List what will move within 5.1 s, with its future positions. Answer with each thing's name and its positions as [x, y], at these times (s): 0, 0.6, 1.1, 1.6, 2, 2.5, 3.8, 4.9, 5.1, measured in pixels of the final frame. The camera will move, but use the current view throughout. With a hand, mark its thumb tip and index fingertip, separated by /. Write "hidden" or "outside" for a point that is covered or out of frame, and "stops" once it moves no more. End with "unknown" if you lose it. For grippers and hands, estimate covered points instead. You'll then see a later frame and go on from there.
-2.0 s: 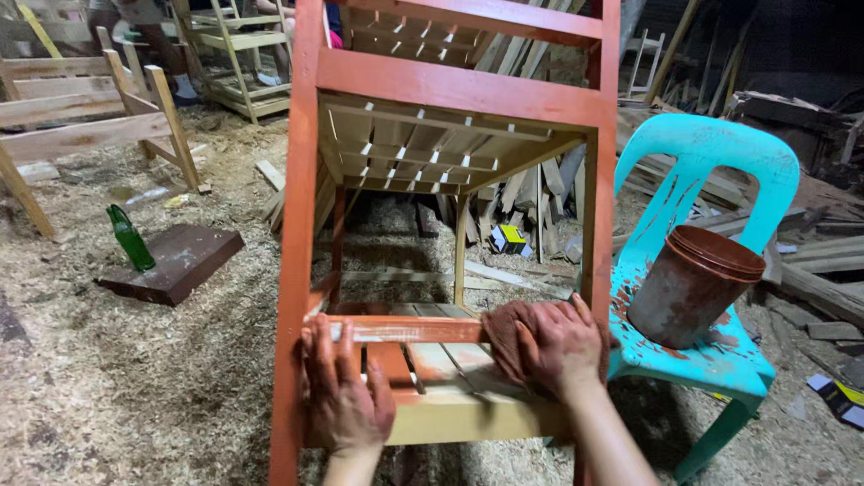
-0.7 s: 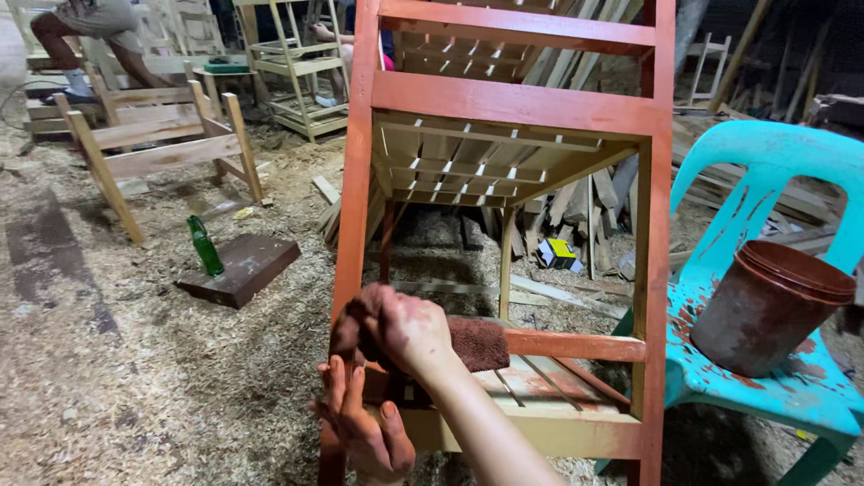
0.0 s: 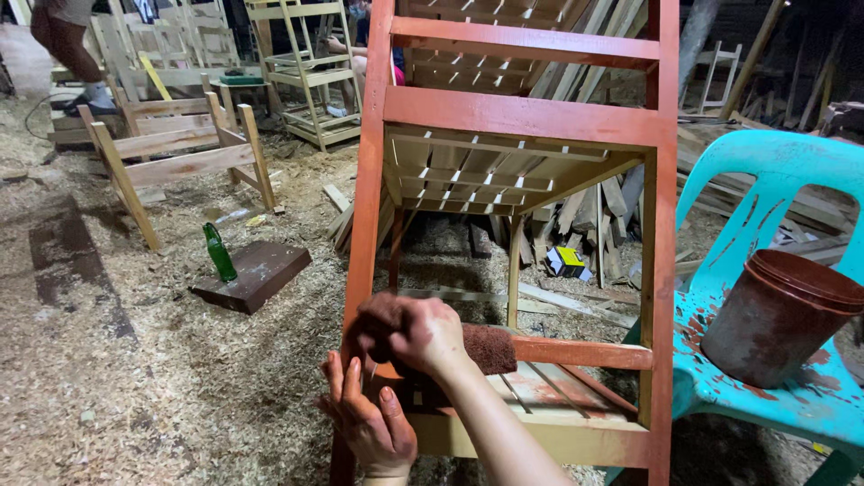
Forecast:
brown stained rag: [439, 346] [437, 347] [433, 351] [566, 368] [569, 395] [454, 354] [587, 402] [593, 406] [530, 391]
left hand: [384, 385]/[351, 356] [384, 390]/[353, 364] [384, 387]/[353, 357] [423, 363]/[403, 318] [387, 359]/[355, 323] [366, 365]/[341, 331] [378, 379]/[352, 335] [374, 388]/[340, 342] [375, 387]/[341, 341]
right hand: [395, 333]/[393, 301] [356, 365]/[400, 337] [434, 378]/[406, 340] [600, 415]/[587, 345] [524, 369]/[528, 319] [375, 347]/[378, 325] [569, 371]/[571, 343] [540, 362]/[539, 338] [464, 358]/[466, 331]

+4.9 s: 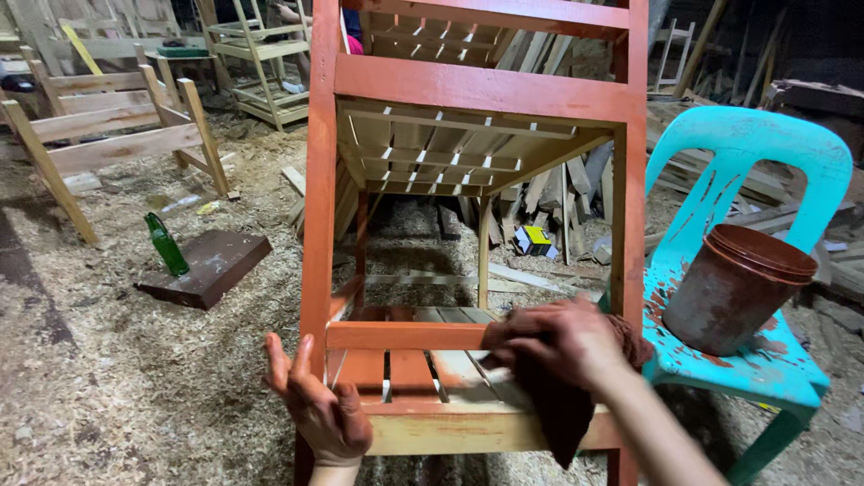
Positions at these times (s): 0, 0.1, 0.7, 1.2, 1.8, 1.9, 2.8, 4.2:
brown stained rag: [564, 385] [503, 374] [427, 357] [547, 390] [525, 339] [506, 345] [566, 358] [523, 367]
left hand: [342, 385]/[304, 338] [343, 384]/[305, 337] [340, 368]/[305, 330] [337, 363]/[306, 327] [465, 344]/[445, 303] [460, 347]/[440, 306] [485, 377]/[471, 326] [502, 357]/[483, 327]
right hand: [512, 344]/[511, 320] [436, 346]/[437, 317] [340, 346]/[350, 315] [543, 357]/[547, 310] [568, 282]/[562, 289] [567, 292]/[555, 288] [587, 354]/[595, 305] [543, 300]/[534, 286]

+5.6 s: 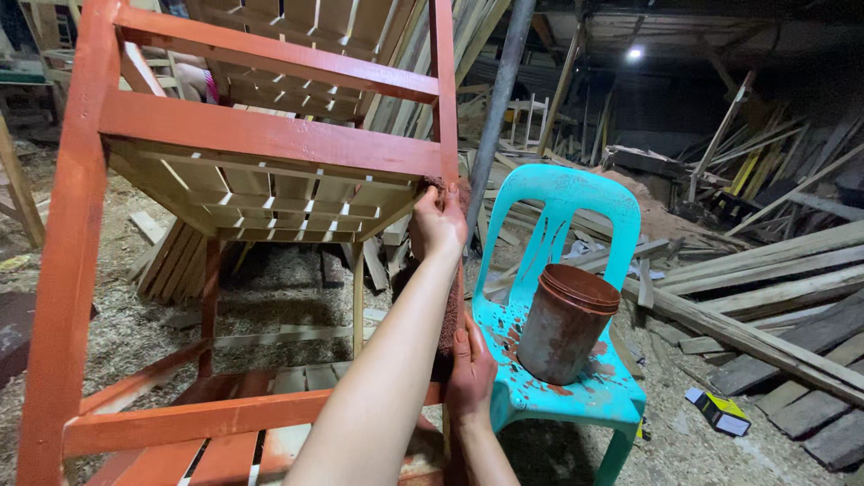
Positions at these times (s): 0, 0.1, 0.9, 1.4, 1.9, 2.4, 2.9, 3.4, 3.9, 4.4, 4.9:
brown stained rag: [441, 290] [440, 289] [414, 254] [414, 266] [435, 274] [442, 286] [430, 332] [425, 397] [419, 405] [425, 409] [404, 311]
left hand: [463, 155]/[452, 173] [463, 149]/[454, 169] [461, 165]/[451, 178] [470, 171]/[449, 191] [475, 230]/[445, 180] [467, 166]/[447, 178] [477, 279]/[455, 286] [474, 352]/[447, 349] [466, 397]/[440, 367] [439, 381]/[450, 365] [423, 238]/[415, 223]
right hand: [460, 311]/[463, 290] [459, 316]/[465, 291] [443, 334]/[467, 308] [442, 338]/[468, 312] [458, 336]/[469, 311] [462, 338]/[468, 315] [491, 342]/[490, 321] [484, 333]/[483, 313] [479, 330]/[468, 310] [487, 318]/[467, 302] [486, 308]/[466, 295]

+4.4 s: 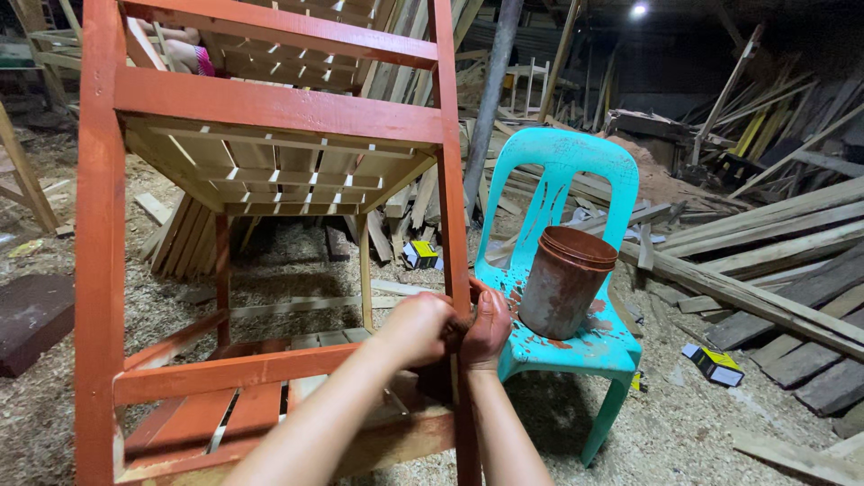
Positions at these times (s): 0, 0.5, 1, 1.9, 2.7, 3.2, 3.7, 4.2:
brown stained rag: [435, 364] [411, 274] [452, 402] [510, 382] [505, 390] [510, 388] [518, 387] [535, 441]
left hand: [446, 338]/[456, 324] [427, 203]/[418, 189] [458, 311]/[461, 294] [465, 333]/[428, 301] [409, 316]/[401, 307] [415, 313]/[404, 297] [422, 312]/[409, 295] [425, 306]/[411, 294]
right hand: [490, 278]/[470, 264] [489, 268]/[469, 258] [508, 352]/[459, 367] [595, 323]/[537, 305] [473, 358]/[472, 304] [477, 347]/[484, 323] [484, 362]/[487, 318] [515, 416]/[518, 368]

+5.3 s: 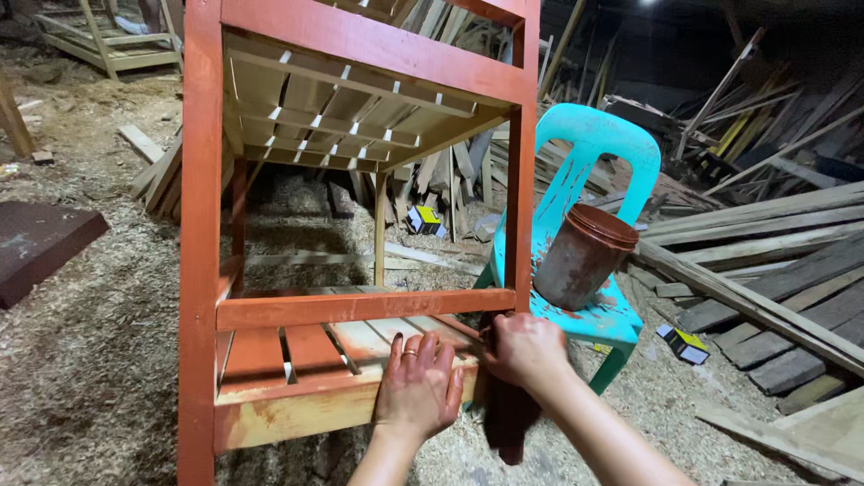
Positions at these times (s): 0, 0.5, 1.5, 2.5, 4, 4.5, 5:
brown stained rag: [510, 389] [510, 389] [513, 394] [493, 409] [469, 430] [450, 443] [499, 431]
left hand: [461, 370]/[445, 339] [458, 372]/[439, 356] [457, 368]/[437, 351] [451, 358]/[441, 339] [368, 381]/[366, 349] [364, 380]/[365, 355] [372, 355]/[355, 329]
right hand: [485, 353]/[510, 332] [488, 353]/[509, 333] [494, 345]/[507, 328] [492, 360]/[520, 348] [471, 388]/[491, 350] [449, 409]/[451, 360] [484, 380]/[501, 356]

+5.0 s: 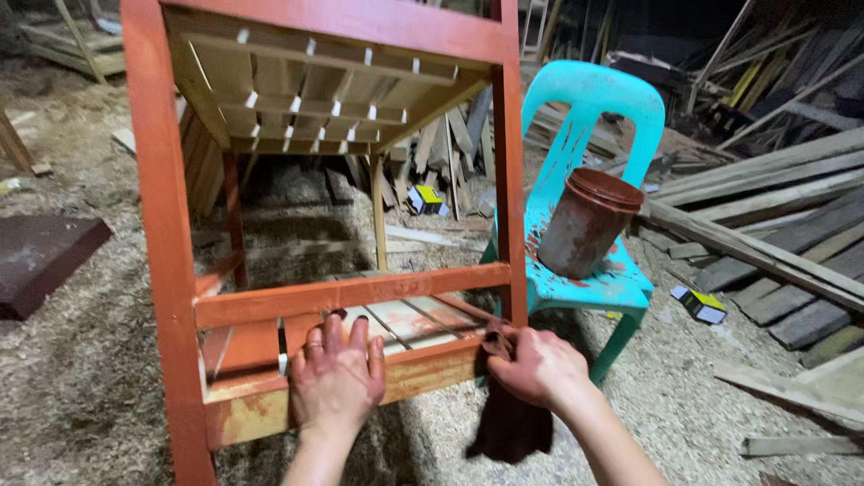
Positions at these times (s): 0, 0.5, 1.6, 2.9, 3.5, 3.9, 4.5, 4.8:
brown stained rag: [510, 405] [512, 398] [537, 383] [516, 354] [508, 393] [373, 437] [361, 435] [457, 415]
left hand: [377, 339]/[359, 314] [377, 342]/[359, 333] [430, 336]/[417, 317] [432, 343]/[416, 338] [367, 350]/[365, 337] [338, 368]/[343, 341] [349, 368]/[344, 339] [341, 369]/[333, 347]
right hand: [491, 355]/[508, 330] [491, 337]/[519, 334] [521, 348]/[532, 312] [492, 314]/[512, 304] [518, 373]/[522, 327] [388, 423]/[403, 370] [383, 432]/[390, 380] [483, 384]/[492, 359]

